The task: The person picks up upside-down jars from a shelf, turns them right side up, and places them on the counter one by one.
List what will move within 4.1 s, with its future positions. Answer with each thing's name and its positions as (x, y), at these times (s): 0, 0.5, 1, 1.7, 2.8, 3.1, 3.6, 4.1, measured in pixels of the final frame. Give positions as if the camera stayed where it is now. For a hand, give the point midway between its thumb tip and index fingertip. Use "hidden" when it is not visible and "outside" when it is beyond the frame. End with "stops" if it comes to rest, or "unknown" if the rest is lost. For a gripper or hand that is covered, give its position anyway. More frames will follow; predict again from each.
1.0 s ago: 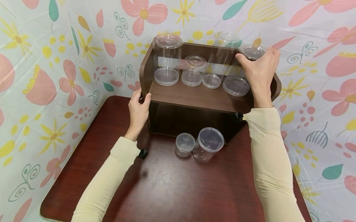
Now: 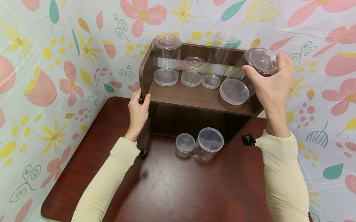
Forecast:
large clear plastic jar with lid: (247, 76) (248, 82) (248, 95) (243, 109) (224, 122) (217, 124) (207, 127) (199, 131)
left hand: (154, 91) (154, 91) (154, 90) (154, 90) (163, 109) (173, 120) (181, 131) (185, 135)
right hand: (260, 65) (265, 70) (277, 85) (280, 101) (257, 118) (248, 120) (238, 123) (229, 125)

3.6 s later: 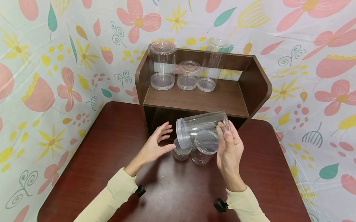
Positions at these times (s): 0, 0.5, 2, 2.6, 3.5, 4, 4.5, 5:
large clear plastic jar with lid: (203, 129) (195, 133) (180, 128) (166, 126) (155, 131) (154, 136) (157, 144) (161, 145)
left hand: (177, 133) (181, 137) (167, 128) (151, 124) (148, 124) (151, 129) (158, 136) (164, 137)
right hand: (232, 124) (224, 127) (246, 121) (262, 110) (254, 111) stops

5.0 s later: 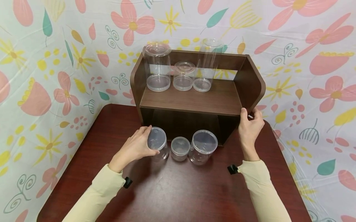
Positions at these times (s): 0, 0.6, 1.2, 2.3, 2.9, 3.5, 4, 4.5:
left hand: (161, 138) (165, 137) (166, 136) (158, 78) (156, 42) (159, 42) (162, 45) (162, 46)

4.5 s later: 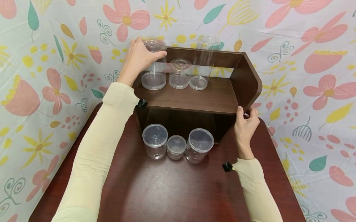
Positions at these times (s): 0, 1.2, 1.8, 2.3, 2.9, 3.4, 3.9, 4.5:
large clear plastic jar with lid: (153, 64) (148, 67) (140, 77) (140, 90) (149, 107) (159, 114) (164, 114) (173, 119)
left hand: (157, 42) (146, 43) (131, 56) (127, 72) (137, 92) (145, 100) (149, 102) (159, 107)
right hand: (246, 107) (246, 107) (244, 106) (245, 105) (245, 106) (247, 110) (247, 119) (230, 129)

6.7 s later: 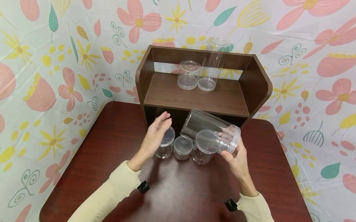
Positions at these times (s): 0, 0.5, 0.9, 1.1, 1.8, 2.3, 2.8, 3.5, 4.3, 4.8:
large clear plastic jar with lid: (211, 131) (229, 131) (246, 128) (251, 128) (271, 128) (270, 130) (256, 135) (241, 143) (232, 149) (229, 150)
left hand: (174, 117) (156, 109) (143, 100) (144, 97) (149, 95) stops
right hand: (229, 138) (249, 136) (266, 134) (273, 133) (301, 125) (294, 125) (274, 131) (256, 139) (244, 145) (241, 146)

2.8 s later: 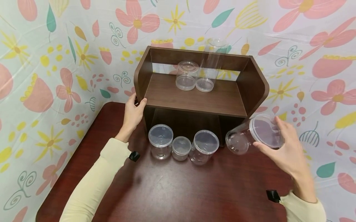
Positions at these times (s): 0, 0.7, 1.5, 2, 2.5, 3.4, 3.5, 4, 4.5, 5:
large clear plastic jar with lid: (253, 134) (239, 143) (230, 149) (227, 150) stops
right hand: (271, 131) (253, 139) (242, 145) (239, 146) (237, 146) (242, 140) (244, 137) (249, 113) (249, 80) (242, 58)

